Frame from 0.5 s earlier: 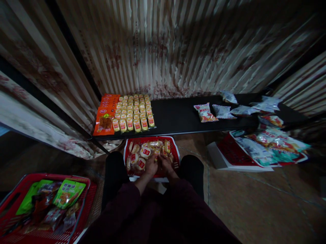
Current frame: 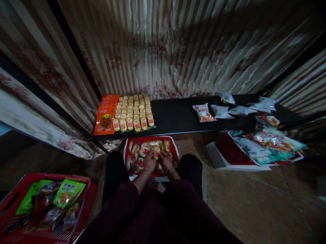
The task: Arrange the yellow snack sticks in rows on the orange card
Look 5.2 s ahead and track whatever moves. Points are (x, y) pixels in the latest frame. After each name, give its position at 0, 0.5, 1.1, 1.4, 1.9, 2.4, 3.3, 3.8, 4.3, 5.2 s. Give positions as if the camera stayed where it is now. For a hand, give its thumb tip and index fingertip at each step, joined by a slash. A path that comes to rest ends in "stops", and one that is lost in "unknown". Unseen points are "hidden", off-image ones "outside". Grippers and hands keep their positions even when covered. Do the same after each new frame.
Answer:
yellow wrapped snack with red label: (156, 155) (156, 153) (158, 150) (158, 149) (159, 146) (159, 144) (159, 144) (158, 145) (156, 145) (155, 146)
left hand: (152, 158)/(155, 152) (152, 154)/(154, 149) (153, 153)/(155, 148) (153, 153)/(156, 148) (155, 152)/(159, 148) (157, 150)/(159, 147) stops
right hand: (159, 154)/(160, 152) (158, 152)/(158, 148) (160, 151)/(160, 147) (160, 150)/(161, 146) (161, 149)/(162, 145) (162, 148)/(162, 144) (161, 148)/(163, 143) (162, 148)/(162, 143) (159, 148)/(159, 144) (157, 148)/(157, 145)

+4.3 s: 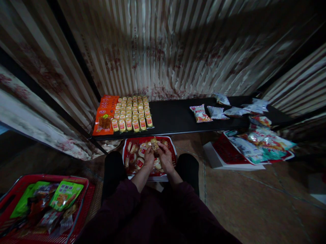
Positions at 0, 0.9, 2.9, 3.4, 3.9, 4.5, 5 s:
yellow wrapped snack with red label: (154, 144) (154, 146) (158, 145) (159, 143) (158, 139) (155, 131) (154, 126)

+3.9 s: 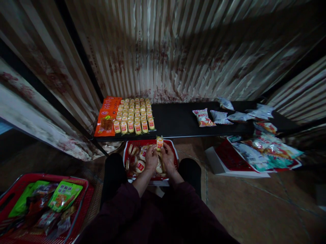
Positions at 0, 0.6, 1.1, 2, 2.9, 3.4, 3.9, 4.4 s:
yellow wrapped snack with red label: (160, 142) (157, 134) (156, 129) (153, 128) stops
left hand: (154, 153)/(158, 146) (153, 144)/(156, 136) (152, 139)/(155, 130) stops
right hand: (162, 147)/(162, 142) (159, 138)/(159, 134) (158, 133)/(157, 130) (156, 132)/(156, 128) (155, 129)/(155, 126) stops

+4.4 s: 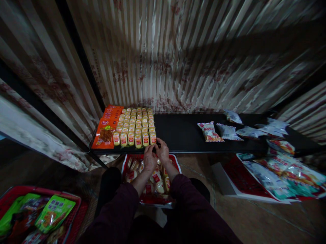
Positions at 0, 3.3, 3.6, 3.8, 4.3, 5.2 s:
left hand: (152, 155)/(155, 145) (158, 185)/(161, 177) (157, 193)/(162, 190) (155, 194)/(161, 190) (153, 190)/(156, 180) (152, 181)/(155, 170)

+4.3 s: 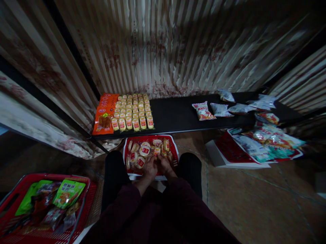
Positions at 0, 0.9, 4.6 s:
yellow wrapped snack with red label: (157, 152) (156, 147) (154, 143)
left hand: (153, 165)/(156, 157) (152, 157)/(154, 149) (154, 150)/(155, 149)

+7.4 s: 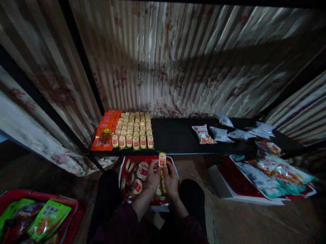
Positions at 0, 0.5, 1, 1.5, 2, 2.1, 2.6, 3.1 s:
yellow wrapped snack with red label: (162, 161) (163, 153) (163, 145) (163, 139) (162, 136) (162, 135) (161, 132) (160, 130)
left hand: (159, 169)/(160, 161) (160, 162)/(162, 155) (160, 152)/(162, 146) (161, 146)/(163, 141) (161, 142)/(162, 137) (161, 141)/(162, 136) (162, 136)/(162, 133) (161, 132)/(160, 131)
right hand: (165, 165)/(164, 161) (167, 157)/(165, 154) (165, 149)/(165, 146) (165, 144)/(165, 142) (164, 140)/(164, 138) (163, 140)/(163, 138) (163, 138)/(163, 135) (163, 135)/(161, 132)

